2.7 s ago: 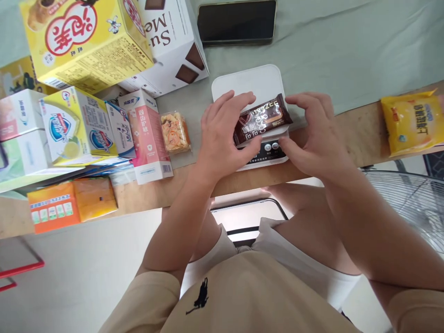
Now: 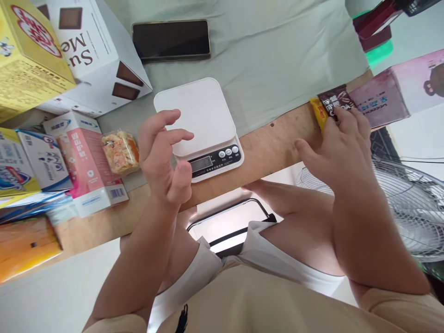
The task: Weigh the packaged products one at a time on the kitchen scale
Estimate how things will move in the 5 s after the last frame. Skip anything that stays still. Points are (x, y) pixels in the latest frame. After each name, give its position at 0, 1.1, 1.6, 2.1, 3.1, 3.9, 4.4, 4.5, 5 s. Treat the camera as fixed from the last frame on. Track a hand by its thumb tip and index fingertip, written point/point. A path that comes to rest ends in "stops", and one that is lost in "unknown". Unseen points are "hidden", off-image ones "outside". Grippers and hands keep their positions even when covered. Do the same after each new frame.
dark brown cocoa snack packet: (336, 103) hidden hidden (324, 115) stops
clear-wrapped pastry snack: (121, 153) hidden (96, 145) (171, 133) (171, 133) (312, 107) (362, 97) (357, 102) hidden
right hand: (295, 142)/(318, 121) (110, 200)/(98, 171) (151, 177)/(134, 136) (248, 119)/(226, 106) (208, 145)/(208, 119) unknown

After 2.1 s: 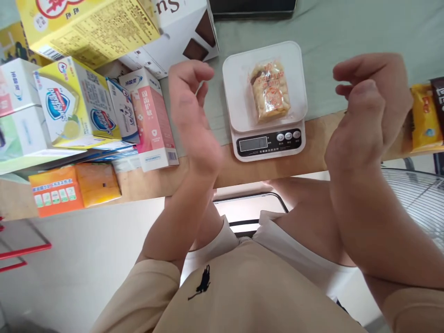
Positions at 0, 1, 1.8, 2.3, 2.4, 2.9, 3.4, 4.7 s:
clear-wrapped pastry snack: (270, 91) (270, 91) (440, 87) outside outside hidden hidden hidden
pink toothpaste box: (151, 118) (151, 118) (151, 118) (151, 118) (151, 118) (151, 118) (151, 118) (167, 126)
left hand: (196, 97)/(208, 78) (232, 102)/(244, 100) (233, 118)/(249, 98) (231, 116)/(242, 93) (237, 119)/(244, 93) (239, 120)/(248, 98) (134, 185)/(162, 165) (149, 141)/(164, 129)
right hand: (355, 89)/(327, 70) (282, 117)/(290, 86) unknown

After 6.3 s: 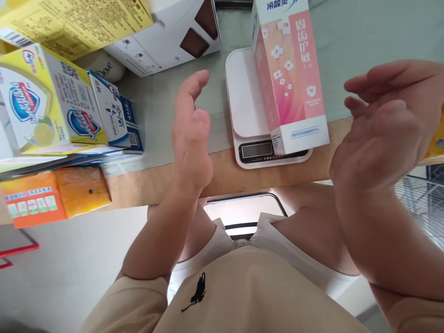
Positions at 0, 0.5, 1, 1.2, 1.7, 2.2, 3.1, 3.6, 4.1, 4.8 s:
pink toothpaste box: (291, 74) (291, 74) (365, 75) outside (435, 88) outside (385, 176) stops
yellow Safeguard soap box: (60, 100) (60, 100) (60, 100) (60, 100) (60, 100) (60, 100) (60, 100) (69, 104) (79, 102) (97, 94)
left hand: (202, 102)/(219, 80) (238, 140)/(253, 104) (376, 193)/(344, 112) outside/(414, 137) outside/(419, 124) outside/(439, 124) (102, 211)/(118, 155) (45, 233)/outside (65, 241)/outside (55, 215)/(21, 161)
right hand: (363, 124)/(356, 79) (338, 121)/(327, 83) (315, 145)/(349, 91) (375, 147)/(418, 96) (370, 172)/(398, 121) (386, 165)/(432, 112) (155, 176)/(99, 140) (90, 166)/(15, 111) (94, 154)/(60, 124) (89, 112)/(95, 69)

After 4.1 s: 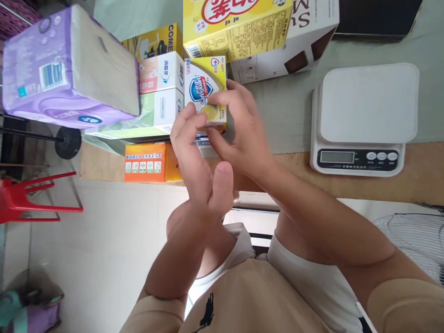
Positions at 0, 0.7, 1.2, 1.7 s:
yellow Safeguard soap box: (205, 92) (218, 88) (240, 88) (312, 111)
white and blue Safeguard soap box: hidden hidden (206, 100) (215, 102)
left hand: (225, 177)/(208, 115) (228, 156)/(212, 116) (228, 141)/(215, 108) (259, 139)/(239, 114)
right hand: (212, 129)/(205, 102) (223, 97)/(231, 69) (242, 102)/(251, 78) (319, 131)/(337, 89)

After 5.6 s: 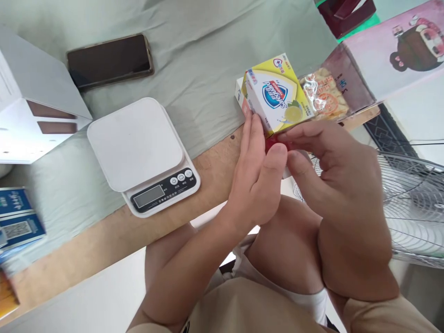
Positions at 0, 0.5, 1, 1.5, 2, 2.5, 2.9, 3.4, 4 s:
white and blue Safeguard soap box: outside outside outside outside outside outside (144, 208) (218, 120) (221, 137)
right hand: (282, 154)/(280, 138) (300, 170)/(320, 163) (301, 176)/(325, 188) (114, 282)/(147, 285) outside outside (172, 234)/(151, 195) (216, 209)/(227, 144) (214, 213)/(222, 156)

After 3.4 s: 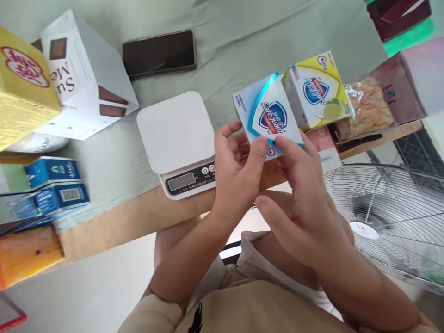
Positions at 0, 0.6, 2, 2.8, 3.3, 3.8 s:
white and blue Safeguard soap box: (268, 117) (266, 133) (355, 48) (349, 58) (343, 67) (343, 67)
left hand: (266, 134)/(245, 128) (269, 148)/(251, 136) (322, 60)/(328, 61) (333, 61)/(362, 46) (350, 50)/(375, 19) unknown
right hand: (254, 198)/(271, 140) (251, 201)/(265, 151) outside (401, 92)/outside (388, 110)/(414, 88) (199, 296)/(206, 283)

